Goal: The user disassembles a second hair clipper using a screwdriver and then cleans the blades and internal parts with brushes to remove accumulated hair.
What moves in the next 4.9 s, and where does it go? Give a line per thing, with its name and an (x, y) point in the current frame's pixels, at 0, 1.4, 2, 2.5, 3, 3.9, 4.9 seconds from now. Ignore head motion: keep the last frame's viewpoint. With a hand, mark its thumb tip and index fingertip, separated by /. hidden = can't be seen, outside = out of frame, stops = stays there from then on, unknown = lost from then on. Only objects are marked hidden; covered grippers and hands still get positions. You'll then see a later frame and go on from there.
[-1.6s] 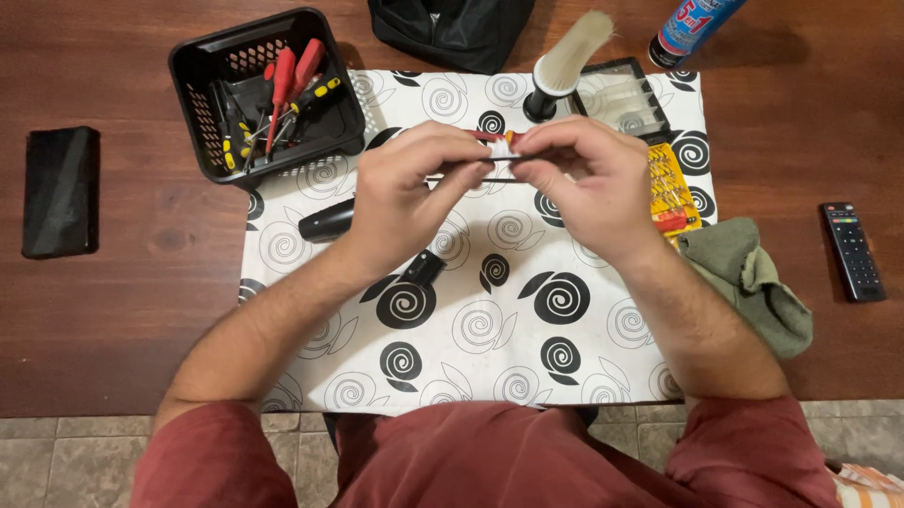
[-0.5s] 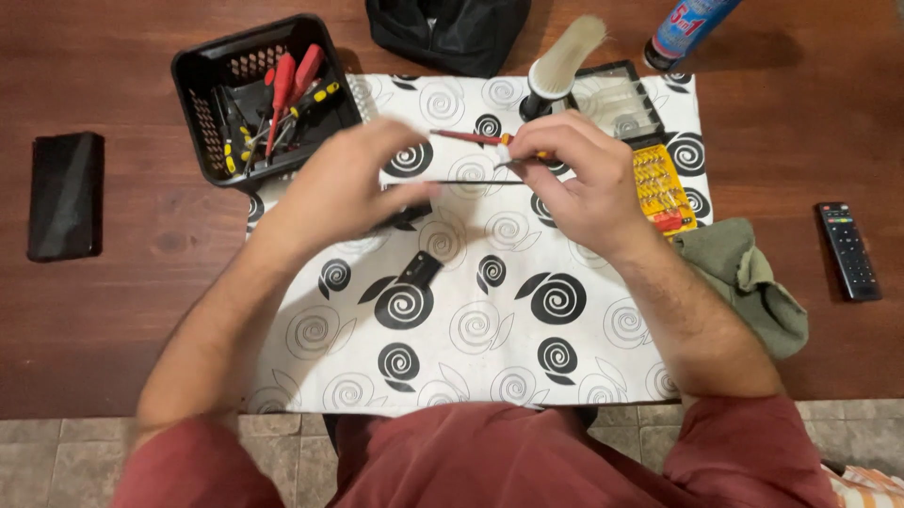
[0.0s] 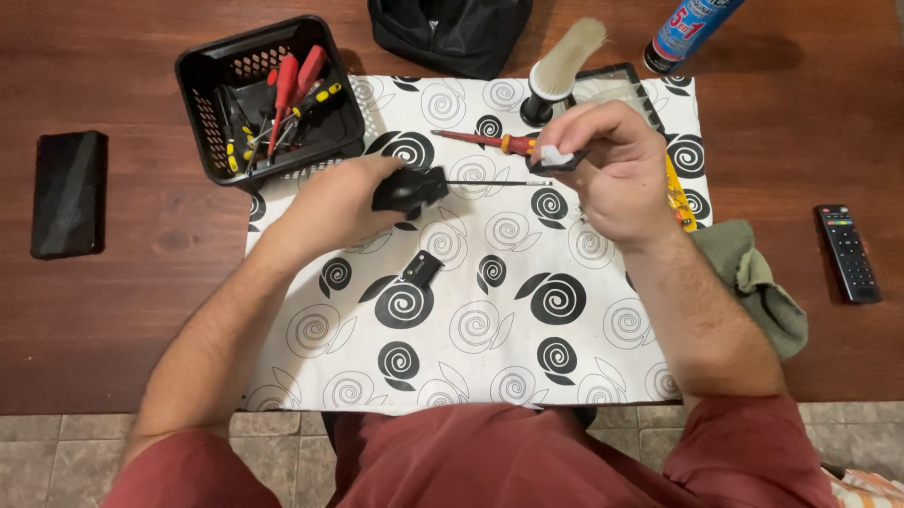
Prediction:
black hair clipper body: (393, 190) (518, 192) (520, 194) (519, 198) (518, 198) (525, 200) (540, 211)
clipper cutting blade with white plastic guide: (557, 159) (595, 201) (589, 203) (589, 206) (593, 215) (593, 205) (612, 213)
left hand: (398, 225)/(403, 167) (517, 226)/(561, 147) (506, 223)/(565, 150) (508, 225)/(565, 152) (504, 228)/(563, 151) (512, 228)/(567, 152) (503, 216)/(558, 162)
right hand: (538, 155)/(564, 150) (631, 176)/(605, 190) (607, 186)/(598, 193) (603, 185)/(599, 194) (621, 185)/(604, 207) (601, 185)/(606, 187) (616, 183)/(626, 192)

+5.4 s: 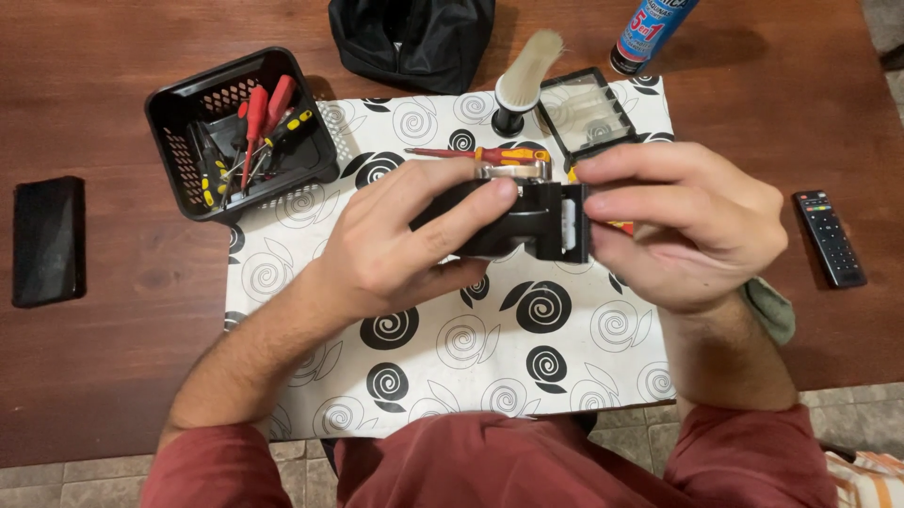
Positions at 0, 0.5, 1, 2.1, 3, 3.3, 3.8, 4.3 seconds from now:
black hair clipper body: (494, 233) (495, 240) (497, 242) (501, 234) (507, 230) (507, 230) (508, 231) (475, 225)
clipper cutting blade with white plastic guide: (573, 223) (567, 228) (566, 229) (563, 223) (562, 217) (561, 216) (558, 219) (548, 206)
left hand: (485, 227)/(503, 190) (492, 233)/(507, 205) (492, 252)/(509, 207) (488, 243)/(506, 197) (478, 242)/(504, 199) (473, 241)/(505, 198) (480, 241)/(510, 198) (495, 243)/(505, 183)
right hand: (579, 224)/(593, 198) (544, 280)/(608, 175) (549, 285)/(596, 187) (545, 267)/(589, 182) (537, 265)/(584, 175) (534, 262)/(581, 175) (537, 251)/(577, 188) (527, 256)/(564, 191)

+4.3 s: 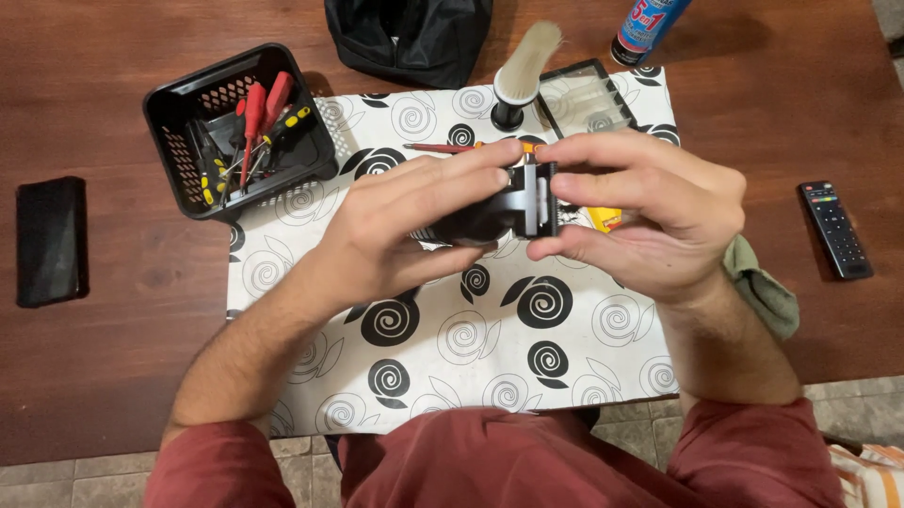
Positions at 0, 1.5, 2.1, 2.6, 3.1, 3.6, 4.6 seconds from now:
black hair clipper body: (473, 220) (472, 236) (463, 244) (459, 238) (453, 251) (459, 261) (457, 259)
clipper cutting blade with white plastic guide: (547, 199) (553, 215) (537, 178) (529, 179) (528, 194) (525, 204) (533, 211)
left hand: (494, 238)/(502, 176) (491, 277)/(528, 193) (473, 227)/(533, 168) (461, 209)/(529, 178) (464, 197)/(522, 206) (463, 214)/(528, 225) (469, 235)/(525, 222)
right hand: (525, 250)/(562, 184) (559, 214)/(572, 208) (549, 179)/(563, 154) (539, 233)/(526, 141) (522, 228)/(523, 181) (523, 228)/(524, 183) (533, 236)/(533, 207)

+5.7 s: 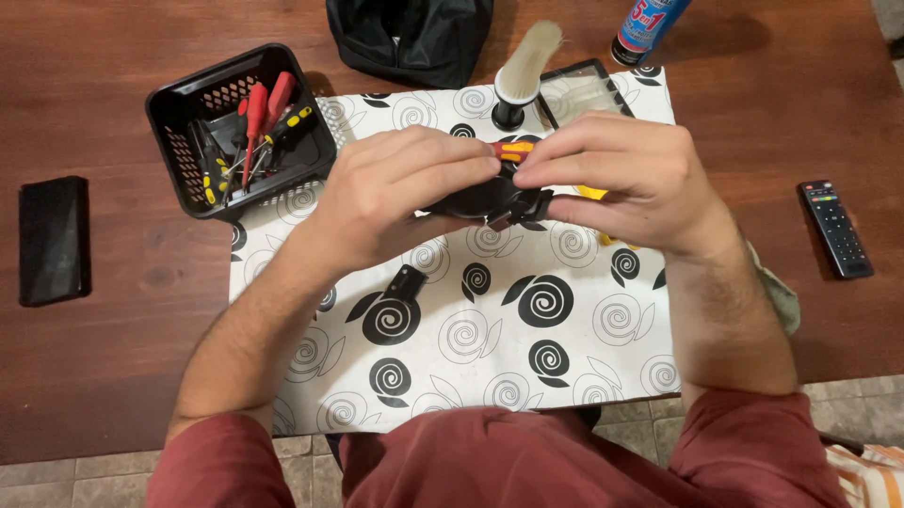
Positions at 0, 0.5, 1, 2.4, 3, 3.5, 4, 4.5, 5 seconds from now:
black hair clipper body: (469, 200) (466, 199) (481, 193) (459, 135) (456, 186) (414, 195) (394, 207) (366, 232) (364, 233)
clipper cutting blade with white plastic guide: (534, 203) (531, 203) (526, 217) (494, 201) (496, 148) (441, 131) (435, 140) (416, 180) (411, 176)
black blade plate with two holes: (405, 284) (405, 284) (405, 284) (405, 284) (405, 284) (405, 284) (405, 284) (397, 267) (440, 229)
left hand: (489, 210)/(491, 166) (484, 207)/(488, 163) (469, 196)/(479, 172) (456, 168)/(471, 152) (482, 201)/(483, 141) (436, 181)/(427, 129) (417, 185)/(423, 147) (396, 210)/(408, 176) (385, 206)/(403, 174)
right hand: (530, 202)/(525, 180) (526, 188)/(521, 181) (522, 216)/(525, 175) (487, 209)/(504, 176) (548, 133)/(525, 135) (448, 245)/(451, 237) (446, 267)/(429, 255) (422, 280)/(394, 279) (445, 244)/(434, 239)

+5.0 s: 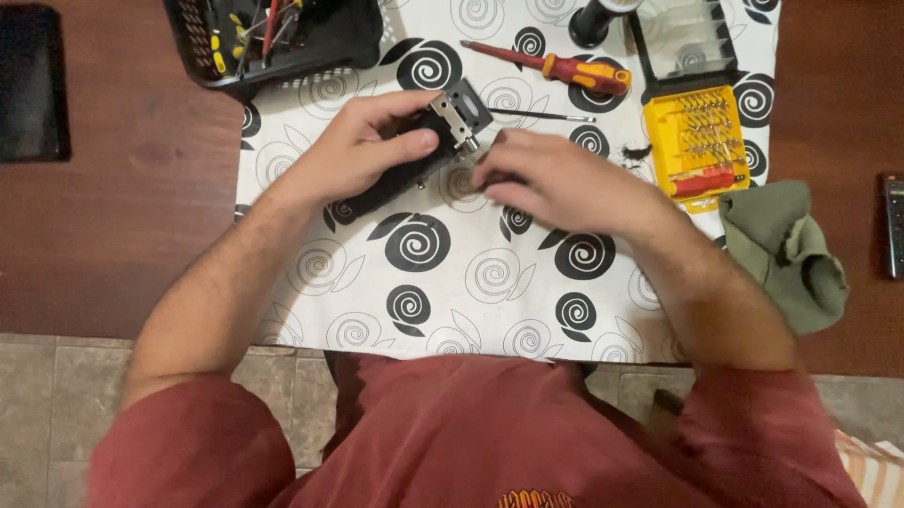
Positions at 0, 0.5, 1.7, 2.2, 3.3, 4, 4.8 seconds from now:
black hair clipper body: (403, 167) (414, 170) (446, 164) (446, 162) (446, 157) (449, 165) (438, 156)
clipper cutting blade with white plastic guide: (470, 104) (482, 119) hidden hidden hidden hidden hidden
black blade plate with two holes: (497, 179) (542, 121) (509, 139) (501, 150) (494, 145) (491, 142) (482, 131)
left hand: (434, 138)/(459, 101) (449, 153)/(465, 114) (481, 179)/(494, 135) (477, 174)/(495, 134) (488, 179)/(488, 130) (481, 188)/(465, 144) (497, 166)/(470, 107)
right hand: (489, 193)/(475, 184) (535, 136)/(551, 91) (505, 148)/(501, 109) (496, 163)/(495, 115) (489, 155)/(494, 113) (489, 150)/(497, 108) (481, 138)/(503, 133)

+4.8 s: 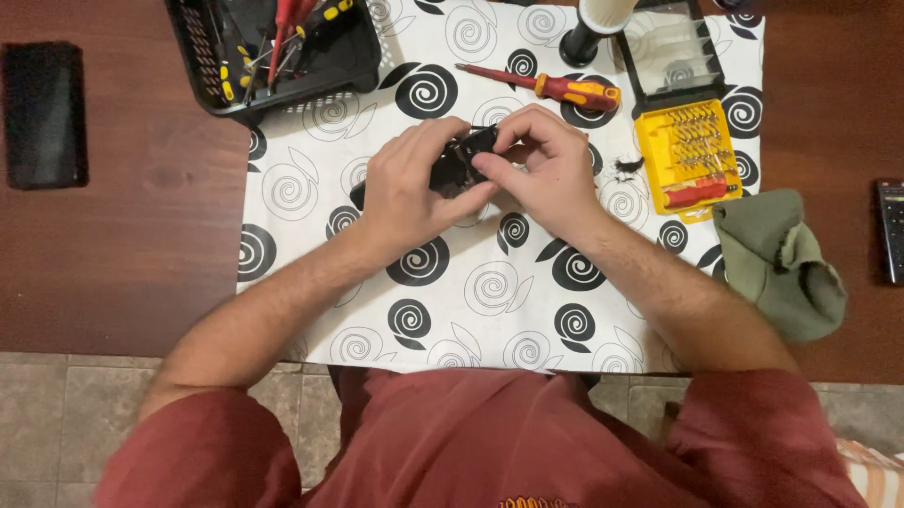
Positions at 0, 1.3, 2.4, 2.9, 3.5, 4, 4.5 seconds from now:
black blade plate with two holes: (477, 148) (467, 154) (471, 164) stops
left hand: (495, 181)/(467, 125) (480, 178)/(452, 129) (487, 189)/(461, 140) stops
right hand: (479, 154)/(500, 149) (484, 172)/(478, 114) (480, 167)/(482, 128) (477, 171)/(480, 135) (480, 167)/(478, 130) stops

